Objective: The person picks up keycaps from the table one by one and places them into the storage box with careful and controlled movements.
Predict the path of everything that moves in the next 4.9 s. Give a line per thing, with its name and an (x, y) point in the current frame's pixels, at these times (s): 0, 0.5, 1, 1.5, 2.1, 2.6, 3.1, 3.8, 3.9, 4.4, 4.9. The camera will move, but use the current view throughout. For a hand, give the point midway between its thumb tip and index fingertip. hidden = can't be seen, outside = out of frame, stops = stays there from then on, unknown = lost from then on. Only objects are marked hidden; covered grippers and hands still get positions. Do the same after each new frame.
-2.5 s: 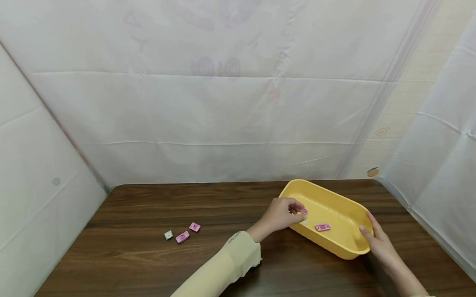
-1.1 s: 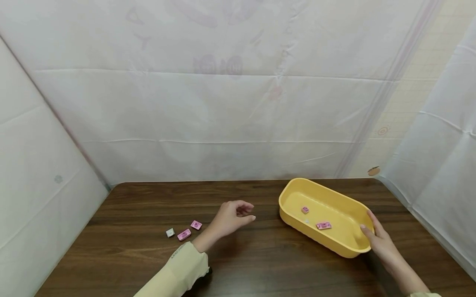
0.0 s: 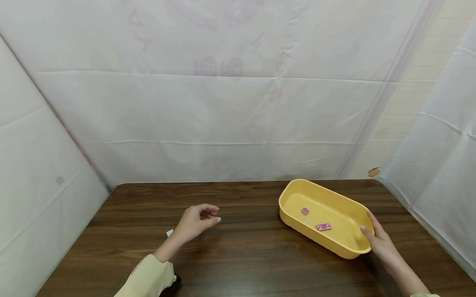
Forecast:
medium pink keycap: (184, 236) (184, 236) (184, 236) (184, 236) (186, 235) (187, 237) (186, 237) (193, 232) (194, 231) (205, 226) (214, 223)
left hand: (213, 215) (194, 218) (185, 222) (181, 230) (181, 236) (182, 240) (180, 239) (188, 233) (191, 232) (201, 227) (210, 223)

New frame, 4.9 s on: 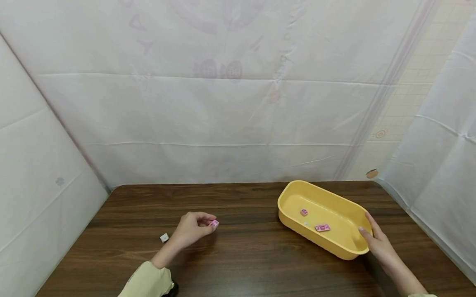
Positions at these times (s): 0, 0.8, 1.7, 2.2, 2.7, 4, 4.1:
medium pink keycap: (213, 224) (229, 219) (244, 214) (254, 211) (264, 210) (289, 203) (291, 202)
left hand: (209, 224) (226, 219) (240, 215) (251, 211) (261, 210) (286, 203) (288, 202)

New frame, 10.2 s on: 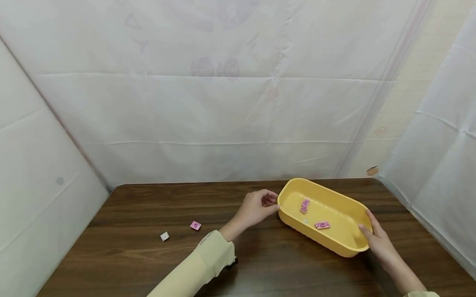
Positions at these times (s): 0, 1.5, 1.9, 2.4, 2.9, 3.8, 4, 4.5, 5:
left hand: (273, 203) (227, 207) (218, 208) (206, 210) (198, 212) (191, 216) (190, 218) (190, 222) (191, 228)

